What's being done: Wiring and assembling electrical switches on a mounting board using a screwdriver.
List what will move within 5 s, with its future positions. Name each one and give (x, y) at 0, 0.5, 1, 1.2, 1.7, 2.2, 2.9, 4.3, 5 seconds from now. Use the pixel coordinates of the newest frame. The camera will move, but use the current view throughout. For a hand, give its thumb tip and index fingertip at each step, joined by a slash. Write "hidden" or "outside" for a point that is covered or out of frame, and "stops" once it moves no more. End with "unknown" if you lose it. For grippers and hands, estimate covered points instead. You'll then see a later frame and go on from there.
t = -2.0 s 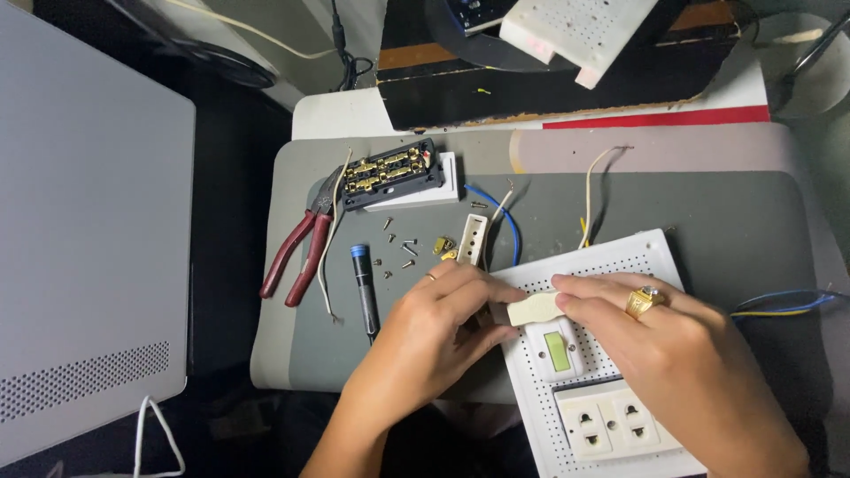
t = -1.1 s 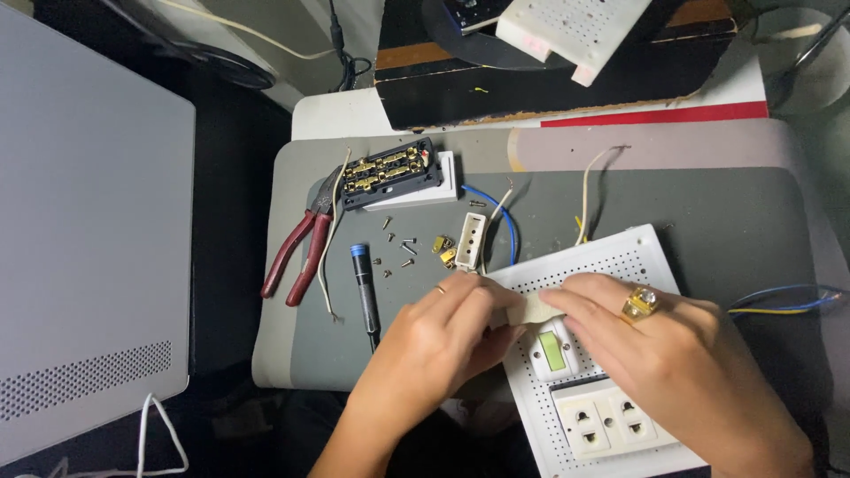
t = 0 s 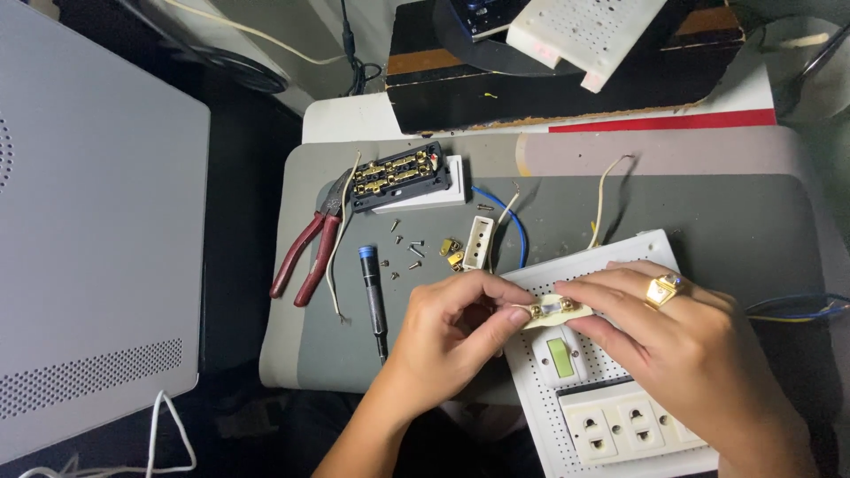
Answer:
white perforated switch mounting board: (614, 361) (614, 361) (614, 361) (614, 361) (614, 361) (614, 361) (614, 361) (658, 373) outside
cream fuse cover: (551, 312) (547, 307) (551, 306) (549, 305) (548, 302) (548, 302) (553, 306) (568, 414) (568, 414)
left hand: (524, 310)/(527, 305) (525, 324)/(523, 317) (533, 329)/(523, 322) (533, 329)/(522, 322) (535, 329)/(524, 322) (534, 329)/(517, 325) (527, 331)/(519, 326) (550, 437)/(509, 276) outside/(617, 466)
right hand: (571, 319)/(564, 285) (579, 302)/(576, 300) (580, 309)/(573, 306) (579, 313)/(574, 309) (579, 316)/(570, 303) (588, 315)/(569, 304) (590, 317)/(569, 308) (717, 372)/(750, 335) outside/(674, 412)

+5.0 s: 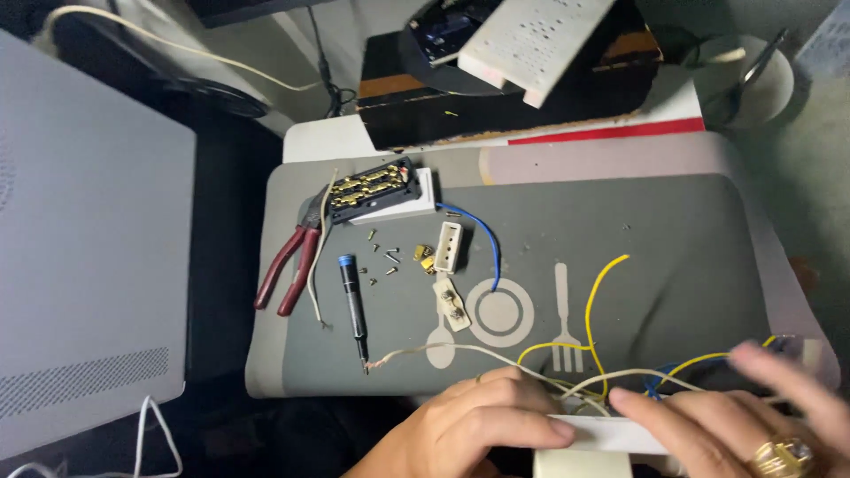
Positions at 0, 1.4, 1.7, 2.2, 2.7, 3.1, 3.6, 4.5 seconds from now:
white perforated switch mounting board: (618, 438) (603, 345) (634, 322) (634, 301) (650, 304) (611, 312) (588, 317) (588, 317)
cream fuse cover: (582, 466) (542, 282) (534, 266) stops
white fuse holder base: (448, 247) (448, 247) (448, 247) (448, 247) (448, 247) (447, 241) (431, 233) (527, 319)
left hand: (518, 477)/(564, 426) (520, 288)/(491, 225) (481, 243)/(487, 203) (382, 245)/(397, 238) (404, 257)/(394, 247) (442, 261)/(437, 236) (412, 248)/(400, 216) (404, 258)/(426, 240)
right hand: (651, 454)/(623, 384) (672, 260)/(656, 206) (691, 221)/(663, 189) (676, 217)/(655, 183) (712, 206)/(704, 168) (654, 229)/(644, 179) (557, 398)/(541, 291) (520, 335)/(518, 300)

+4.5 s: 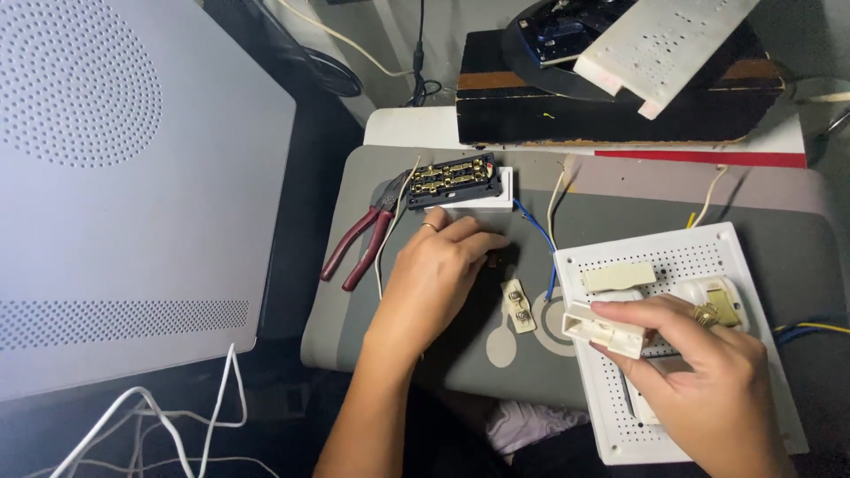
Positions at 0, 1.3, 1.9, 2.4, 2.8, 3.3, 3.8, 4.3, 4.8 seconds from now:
white fuse holder base: (603, 329) (609, 338) (620, 344) (617, 338) (624, 335) (619, 330) (611, 345) (618, 342) (611, 339)
brass terminal clip: hidden (596, 325) (591, 337) (595, 327) (612, 330) (596, 327) (626, 357) (638, 351) (628, 343)
left hand: (477, 252)/(501, 237) (571, 329)/(594, 322) (577, 353)/(579, 333) (578, 333)/(579, 326) (589, 334)/(596, 324) (579, 334)/(571, 332) (594, 352)/(599, 356) (603, 356)/(614, 352) (614, 347)/(622, 336)
right hand: (596, 344)/(602, 308) (600, 345)/(606, 319) (601, 356)/(619, 323) (599, 346)/(622, 321) (615, 347)/(627, 317) (621, 336)/(629, 315) (627, 345)/(608, 327) (626, 343)/(618, 322) (631, 353)/(612, 322)

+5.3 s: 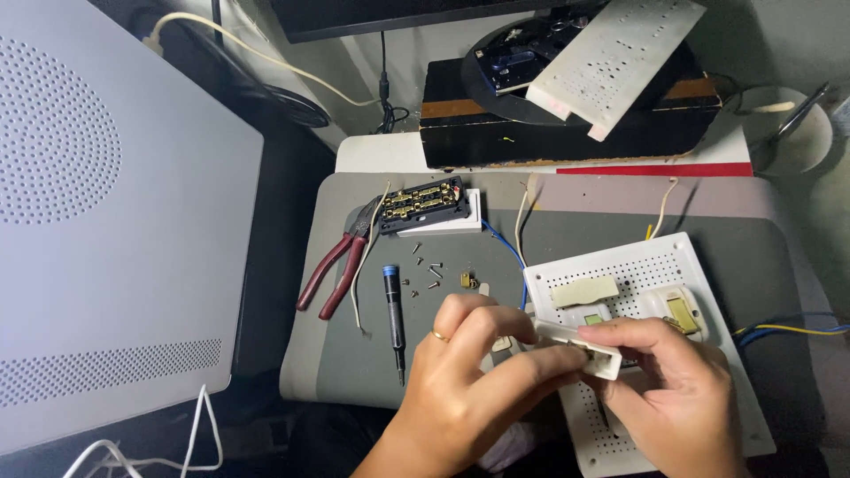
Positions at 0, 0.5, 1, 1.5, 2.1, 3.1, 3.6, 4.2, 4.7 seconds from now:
white fuse holder base: (579, 352) (582, 359) (577, 356) (586, 356) (566, 369) (650, 329) stops
black screwdriver with blue cap: (394, 313) (394, 313) (394, 313) (390, 298) (370, 261) (356, 242) (357, 232) (359, 238) (349, 239)
left hand: (568, 361)/(578, 344) (576, 363)/(573, 348) (548, 366)/(525, 343) (409, 311)/(374, 313) (382, 273)/(363, 286) (361, 236)/(328, 194) (362, 229)/(321, 198) (361, 233)/(334, 197) (348, 232)/(317, 196)
right hand: (591, 364)/(587, 336) (590, 366)/(589, 338) (578, 369)/(589, 336) (581, 382)/(591, 341) (570, 389)/(592, 359) (679, 339)/(640, 320) (674, 335)/(640, 323) (675, 336)/(637, 325) (677, 335)/(627, 334)

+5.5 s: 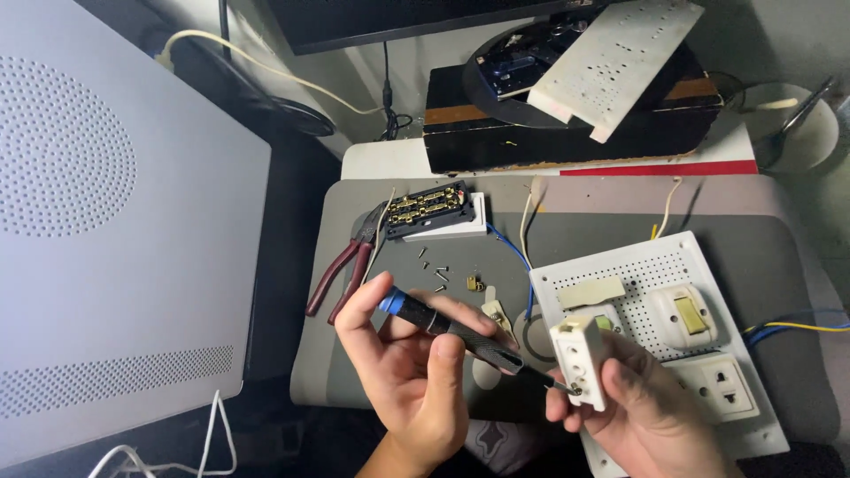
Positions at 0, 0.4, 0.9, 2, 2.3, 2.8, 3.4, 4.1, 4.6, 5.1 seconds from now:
white fuse holder base: (579, 362) (572, 368) (575, 363) (591, 346) (590, 349) (586, 355) (583, 354) (635, 335) stops
black screwdriver with blue cap: (465, 339) (469, 340) (473, 363) (480, 360) (482, 358) (477, 354) (485, 405) (531, 380) (521, 372) (524, 375)
small short screw: (574, 390) (580, 397) (583, 385) (575, 376) (574, 378) (570, 383) (580, 373) (623, 353) stops
left hand: (448, 338)/(393, 286) (452, 339)/(396, 285) (462, 377)/(385, 333) (475, 371)/(405, 336) (480, 373)/(413, 335) (474, 369)/(408, 327) (488, 416)/(484, 380) (537, 408)/(525, 400) (522, 394)/(518, 353) (517, 387)/(518, 356)
right hand: (610, 371)/(569, 367) (601, 379)/(579, 390) (605, 372)/(595, 382) (614, 361)/(592, 343) (605, 368)/(604, 365) (603, 371)/(609, 379) (607, 363)/(581, 358) (652, 356)/(658, 355) (651, 352)/(653, 355) (656, 353)/(652, 350)

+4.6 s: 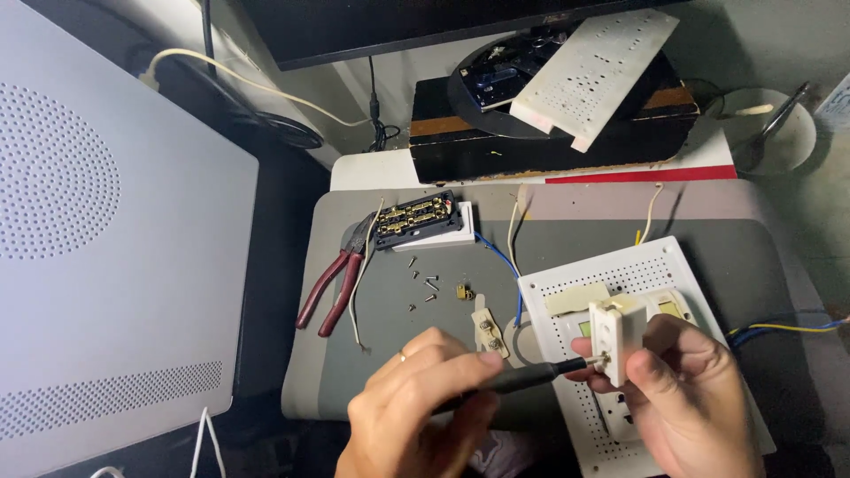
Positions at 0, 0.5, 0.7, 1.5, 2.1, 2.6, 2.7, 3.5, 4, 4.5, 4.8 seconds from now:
white fuse holder base: (614, 341) (618, 337) (619, 335) (625, 340) (553, 364) (624, 339) (601, 349) (550, 345) (555, 348) stops
black screwdriver with blue cap: (502, 382) (505, 385) (510, 383) (385, 389) (352, 326) hidden hidden hidden hidden hidden hidden
brass terminal clip: (464, 292) (464, 292) (464, 292) (464, 292) (464, 292) (464, 292) (458, 286) (521, 340) (538, 342) stops
left hand: (503, 404)/(498, 363) (500, 397)/(499, 366) (501, 392)/(503, 369) (369, 357)/(387, 365) (329, 266)/(328, 261) (435, 295)/(429, 291) (448, 296)/(444, 283) (511, 351)/(503, 343) (512, 348)/(532, 342) (515, 351)/(522, 346) (512, 345)/(525, 345)
right hand: (635, 357)/(638, 360) (640, 357)/(637, 355) (639, 354)/(642, 350) (635, 371)/(626, 328) (553, 381)/(575, 352) (636, 359)/(616, 291) (620, 365)/(592, 301) (552, 350)/(558, 339) (554, 355)/(568, 349) (560, 360)/(576, 350) (563, 358)/(572, 351)

